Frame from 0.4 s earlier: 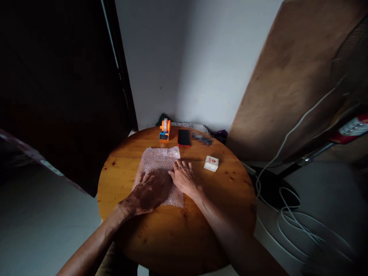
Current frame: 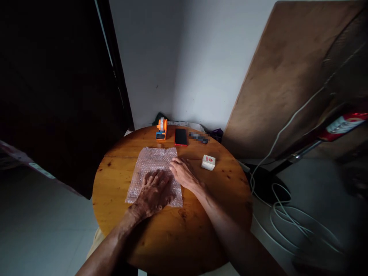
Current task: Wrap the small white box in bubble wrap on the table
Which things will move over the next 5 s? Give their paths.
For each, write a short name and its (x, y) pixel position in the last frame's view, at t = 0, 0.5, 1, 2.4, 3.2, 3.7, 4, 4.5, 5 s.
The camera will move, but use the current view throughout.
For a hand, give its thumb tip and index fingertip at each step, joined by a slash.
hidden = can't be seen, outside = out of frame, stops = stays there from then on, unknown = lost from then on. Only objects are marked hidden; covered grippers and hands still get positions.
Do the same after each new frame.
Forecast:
small white box with red logo: (208, 163) (194, 160) (175, 157) (156, 174) (156, 173) (157, 167) (158, 171) (159, 172) (159, 174)
pinkish bubble wrap sheet: (156, 176) (156, 176) (156, 176) (156, 176) (156, 176) (157, 164) (157, 165) (158, 166) (159, 168)
left hand: (171, 196)/(170, 177) (173, 196)/(171, 177) (172, 195)/(171, 176) (148, 188)/(147, 171) (140, 203)/(147, 190) (144, 177)/(147, 177) (148, 173)/(149, 170) (156, 170)/(151, 173) (156, 171)/(150, 175)
right hand: (170, 166)/(169, 167) (194, 162)/(193, 150) (175, 164)/(175, 154) (161, 180)/(155, 166) (162, 181)/(155, 165) (167, 163)/(162, 158) (164, 175)/(163, 165) (164, 171)/(169, 173) (165, 172)/(169, 176)

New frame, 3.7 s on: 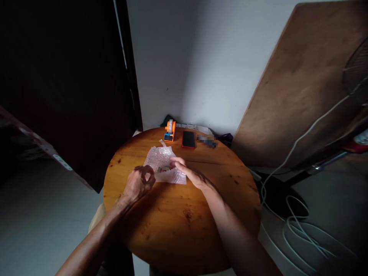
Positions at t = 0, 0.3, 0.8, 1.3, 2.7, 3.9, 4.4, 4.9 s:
small white box with red logo: (164, 168) (165, 171) (166, 172) (166, 174) (164, 174) hidden (169, 177) (168, 177)
pinkish bubble wrap sheet: (164, 165) (164, 166) (165, 167) (166, 169) (165, 167) (171, 166) (171, 170) (171, 169)
left hand: (152, 176)/(154, 176) (155, 172)/(156, 170) (163, 170)/(159, 173) (163, 171)/(157, 174) (148, 173)/(150, 163) (159, 176)/(161, 175) (163, 177)/(165, 180) unknown
right hand: (174, 164)/(169, 159) (170, 176)/(169, 167) (171, 172)/(175, 175) (172, 173)/(175, 177) (162, 181)/(159, 179) (163, 181)/(161, 175) (179, 167)/(176, 165) (182, 171)/(189, 164)

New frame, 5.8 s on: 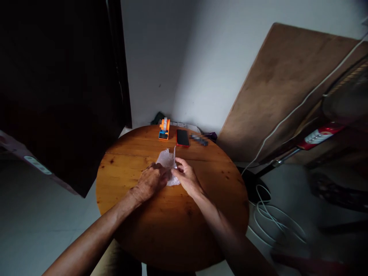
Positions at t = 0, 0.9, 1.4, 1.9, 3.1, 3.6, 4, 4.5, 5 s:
small white box with red logo: (167, 175) (164, 175) (164, 176) (164, 175) (163, 175) (163, 181) stops
pinkish bubble wrap sheet: (168, 167) (164, 166) (164, 168) (164, 167) (163, 167) (163, 180) (163, 182) (164, 177) (163, 177)
left hand: (164, 176)/(166, 176) (160, 176)/(162, 165) (162, 176)/(163, 170) (162, 178)/(169, 168) (159, 175)/(158, 169) (157, 182)/(162, 173) unknown
right hand: (171, 169)/(172, 158) (163, 179)/(159, 161) (171, 172)/(168, 157) (163, 159)/(166, 158) (165, 162)/(167, 162) (170, 184)/(165, 183) (171, 187)/(162, 183) (165, 174)/(166, 172) (166, 179)/(164, 160)

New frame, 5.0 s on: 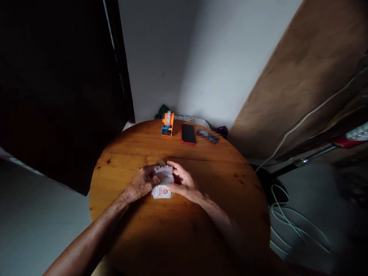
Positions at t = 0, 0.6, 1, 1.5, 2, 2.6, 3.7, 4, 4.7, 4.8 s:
left hand: (165, 176)/(164, 176) (164, 171)/(163, 172) (164, 169)/(163, 174) (163, 170)/(162, 174) (165, 186)/(166, 171) (165, 181)/(163, 163) (166, 178)/(163, 159) (165, 176)/(162, 160) stops
right hand: (165, 187)/(165, 162) (165, 189)/(162, 175) (165, 188)/(160, 181) (165, 190)/(158, 182) (168, 183)/(166, 172) (166, 180)/(166, 175) (169, 168)/(165, 172) (171, 171)/(164, 174) (169, 174)/(163, 177) (170, 174)/(163, 177)

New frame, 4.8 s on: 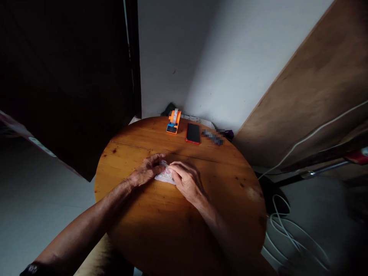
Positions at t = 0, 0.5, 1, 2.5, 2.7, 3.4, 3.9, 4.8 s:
left hand: (167, 168)/(167, 156) (167, 167)/(167, 158) (167, 166)/(167, 158) (168, 167)/(167, 164) (168, 166)/(166, 165) (168, 168)/(167, 165) (168, 170)/(168, 163) (169, 169)/(166, 169)
right hand: (172, 168)/(165, 170) (173, 174)/(166, 172) (173, 176)/(166, 174) (171, 171)/(167, 175) (171, 173)/(166, 176) (171, 178)/(169, 160) (171, 179)/(168, 163) (171, 179)/(169, 163)

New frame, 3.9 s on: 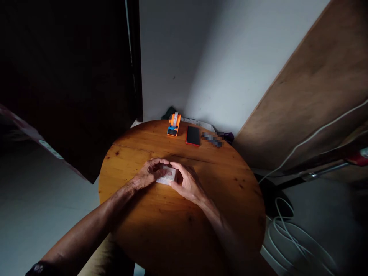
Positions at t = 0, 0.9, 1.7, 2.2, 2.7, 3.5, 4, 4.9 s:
left hand: (168, 171)/(169, 164) (169, 170)/(166, 170) (161, 172)/(166, 167) (165, 174)/(166, 174) (162, 169)/(164, 167) (165, 176)/(169, 161) (167, 177)/(169, 161) (165, 177)/(170, 168)
right hand: (172, 180)/(169, 164) (171, 180)/(169, 165) (171, 179)/(169, 165) (170, 180)/(168, 164) (171, 180)/(168, 164) (171, 176)/(167, 176) (173, 167)/(169, 171) (172, 168)/(167, 172)

